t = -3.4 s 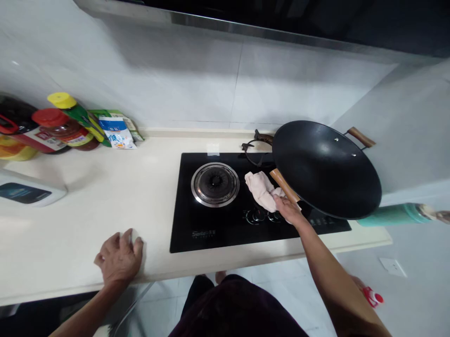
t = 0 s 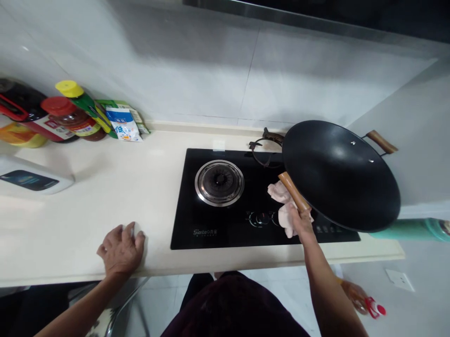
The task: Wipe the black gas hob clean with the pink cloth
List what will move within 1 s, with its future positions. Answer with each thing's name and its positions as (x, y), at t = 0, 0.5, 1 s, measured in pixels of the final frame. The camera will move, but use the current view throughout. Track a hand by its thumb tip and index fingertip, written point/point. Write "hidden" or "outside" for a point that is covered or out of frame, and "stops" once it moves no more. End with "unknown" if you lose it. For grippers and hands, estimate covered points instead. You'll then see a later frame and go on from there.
pink cloth: (287, 208) (280, 209) (272, 211)

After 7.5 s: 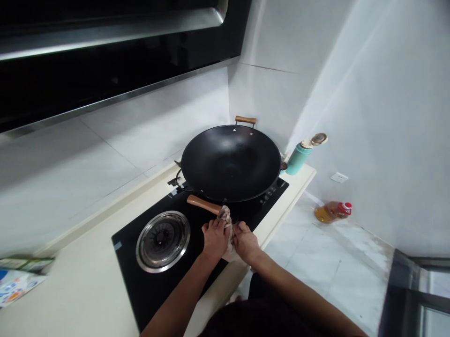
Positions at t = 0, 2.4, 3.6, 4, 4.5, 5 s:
pink cloth: (229, 234) (229, 278) (258, 243) (256, 244) (257, 242) hidden
left hand: (226, 228)/(228, 225) outside outside stops
right hand: (236, 239)/(230, 229) (231, 237)/(228, 225) (241, 217)/(237, 219) (237, 215)/(236, 217) (248, 220)/(247, 216) unknown

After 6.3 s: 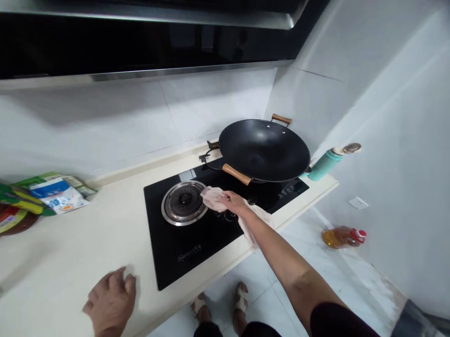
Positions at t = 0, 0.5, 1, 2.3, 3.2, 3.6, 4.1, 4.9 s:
pink cloth: (224, 200) (246, 219) (269, 199) (230, 230) (247, 218) (244, 215) (234, 227) (224, 224)
right hand: (218, 197)/(220, 193) (246, 222)/(244, 221) (260, 189)/(259, 189) (219, 245)/(219, 240) (247, 223)/(247, 212) (239, 219)/(241, 205) (231, 236)/(230, 221) (224, 233)/(223, 217)

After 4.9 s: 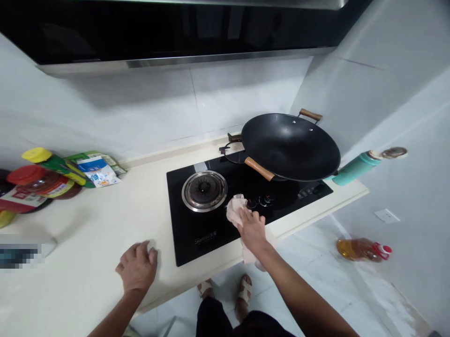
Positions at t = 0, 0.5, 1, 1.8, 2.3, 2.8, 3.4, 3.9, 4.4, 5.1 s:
pink cloth: (239, 215) (277, 217) (265, 190) (269, 191) (267, 189) (265, 187) (261, 189) (263, 189) (266, 188) (261, 187)
right hand: (239, 224)/(239, 209) (282, 212)/(278, 204) (257, 185)/(257, 183) (244, 194)/(243, 199) unknown

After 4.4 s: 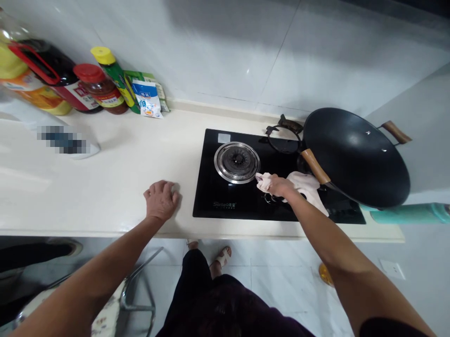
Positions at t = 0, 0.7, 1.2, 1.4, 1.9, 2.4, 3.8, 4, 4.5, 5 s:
pink cloth: (297, 185) (292, 182) (250, 189) (235, 199) (233, 201) (239, 214) (245, 217) (243, 216) (241, 219) (239, 219)
right hand: (266, 189)/(271, 181) (262, 171)/(266, 166) (217, 200)/(222, 193) (238, 190)/(244, 181) (244, 193)/(253, 183) (261, 213)/(260, 205) (261, 213)/(261, 207) (263, 209)/(277, 199) (265, 206)/(272, 196) (260, 204)/(264, 193)

